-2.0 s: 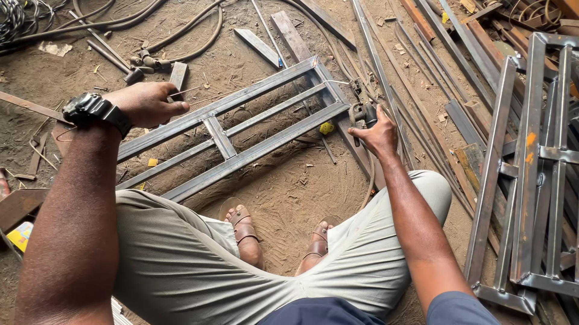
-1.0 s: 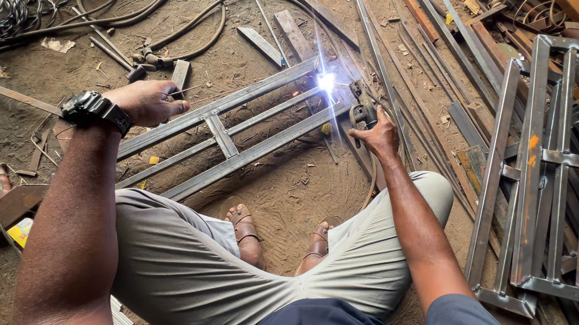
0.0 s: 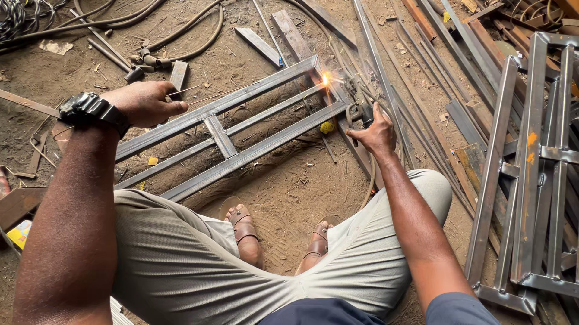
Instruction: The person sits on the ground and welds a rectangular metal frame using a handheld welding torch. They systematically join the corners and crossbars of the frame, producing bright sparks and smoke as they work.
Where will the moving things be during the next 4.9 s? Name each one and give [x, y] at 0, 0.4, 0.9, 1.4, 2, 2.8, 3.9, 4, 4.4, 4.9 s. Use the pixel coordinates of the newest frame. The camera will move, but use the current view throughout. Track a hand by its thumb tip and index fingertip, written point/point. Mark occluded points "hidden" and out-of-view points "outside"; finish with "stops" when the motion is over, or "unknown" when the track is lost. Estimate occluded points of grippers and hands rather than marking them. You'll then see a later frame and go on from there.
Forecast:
welding electrode holder: [360, 103] [361, 105] [360, 105] [361, 104] [366, 101] [364, 103] [363, 103] [363, 103] [364, 100] [378, 102]
right hand: [340, 129]/[379, 93] [341, 129]/[380, 94] [341, 130]/[379, 96] [340, 127]/[379, 94] [342, 122]/[385, 95] [341, 125]/[383, 96] [340, 125]/[380, 93] [340, 124]/[381, 93] [339, 122]/[381, 89] [358, 127]/[399, 97]

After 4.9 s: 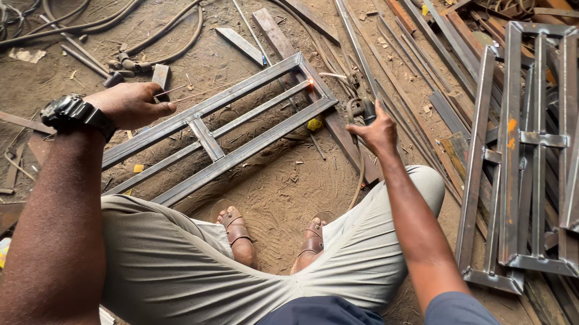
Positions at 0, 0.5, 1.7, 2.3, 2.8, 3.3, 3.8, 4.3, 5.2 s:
welding electrode holder: [363, 99] [374, 118] [371, 111] [371, 111] stops
bunch of spare welding rods: [166, 91] [179, 56] [179, 44] [179, 50] [177, 50] [177, 51] [177, 52] stops
left hand: [174, 109]/[160, 106] [172, 82]/[159, 81] [172, 70]/[149, 57] [172, 76]/[148, 65] [171, 77]/[151, 69] [170, 78]/[150, 72] [171, 81]/[150, 74] stops
right hand: [345, 125]/[382, 94] [356, 141]/[394, 116] [352, 137]/[389, 107] [350, 136]/[389, 106] [350, 134]/[389, 103] stops

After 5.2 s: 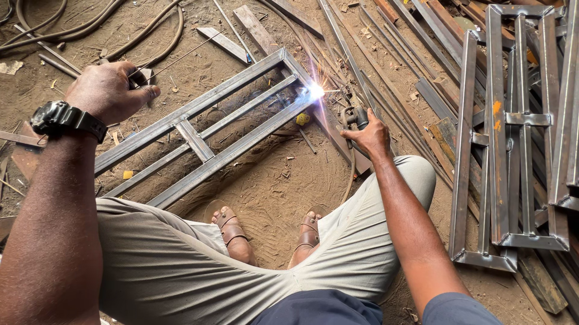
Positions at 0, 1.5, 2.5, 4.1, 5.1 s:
welding electrode holder: [356, 109] [357, 107] [372, 89] [250, 73] [238, 81]
bunch of spare welding rods: [165, 66] [161, 68] [136, 60] hidden [96, 55]
left hand: [158, 93]/[139, 84] [156, 95]/[136, 88] [151, 84]/[130, 76] [103, 26]/[108, 44] [119, 78]/[104, 78]
right hand: [336, 131]/[373, 102] [339, 127]/[373, 102] [348, 109]/[392, 89] [261, 101]/[262, 62] [251, 105]/[249, 68]

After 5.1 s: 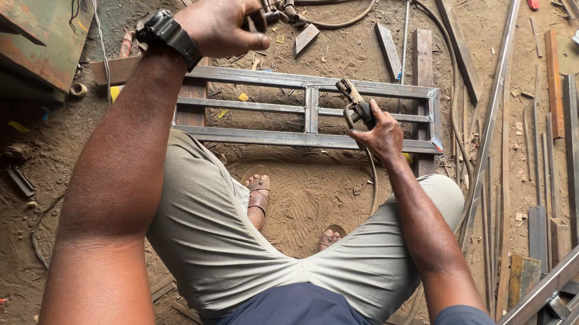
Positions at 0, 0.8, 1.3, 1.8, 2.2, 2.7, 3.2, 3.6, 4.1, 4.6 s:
bunch of spare welding rods: [267, 9] [276, 21] [276, 24] [275, 26] [275, 28] [273, 31] [273, 31] [273, 31] [271, 31] [271, 35]
left hand: [269, 41]/[258, 31] [262, 51]/[249, 28] [261, 51]/[246, 33] [256, 52]/[245, 36] [256, 55]/[245, 34] [255, 55]/[243, 33] [255, 55]/[243, 32] [254, 56]/[242, 32] stops
right hand: [350, 132]/[376, 99] [348, 134]/[373, 100] [346, 133]/[373, 99] [345, 132]/[371, 100] [345, 132]/[371, 100] [343, 130]/[368, 99] stops

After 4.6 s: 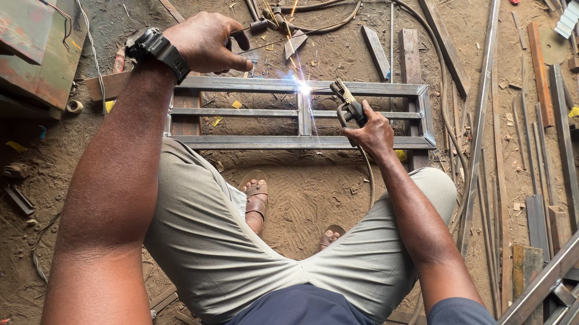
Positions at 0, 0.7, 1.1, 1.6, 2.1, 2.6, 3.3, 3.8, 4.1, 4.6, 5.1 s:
welding electrode holder: [349, 104] [349, 103] [349, 103] [349, 104] [360, 111] [350, 123] [345, 121] stops
bunch of spare welding rods: [270, 43] [271, 50] [270, 50] [270, 49] [238, 19] [248, 12] [245, 12] [246, 13] [251, 20] stops
left hand: [250, 68]/[238, 41] [250, 67]/[238, 44] [250, 67]/[239, 44] [248, 67]/[238, 43] [235, 42]/[223, 29] [249, 33]/[239, 33] [247, 32]/[240, 25] stops
right hand: [340, 132]/[367, 100] [340, 131]/[366, 101] [340, 132]/[366, 101] [341, 132]/[366, 100] [354, 140]/[381, 106] [346, 153]/[369, 121] [342, 151]/[363, 118] stops

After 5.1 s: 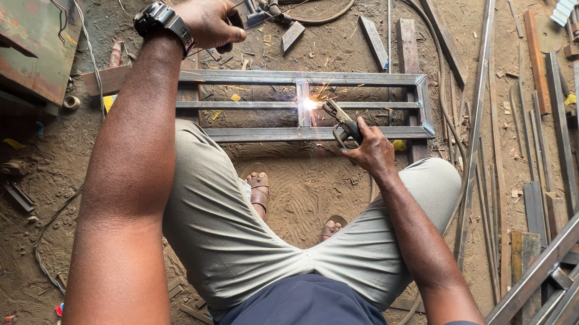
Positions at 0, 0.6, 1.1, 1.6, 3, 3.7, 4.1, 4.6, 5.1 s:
welding electrode holder: [343, 122] [343, 120] [347, 115] [332, 119] stops
right hand: [341, 153]/[361, 118] [340, 152]/[361, 118] [343, 147]/[366, 113] [332, 151]/[349, 113] [330, 151]/[346, 115] stops

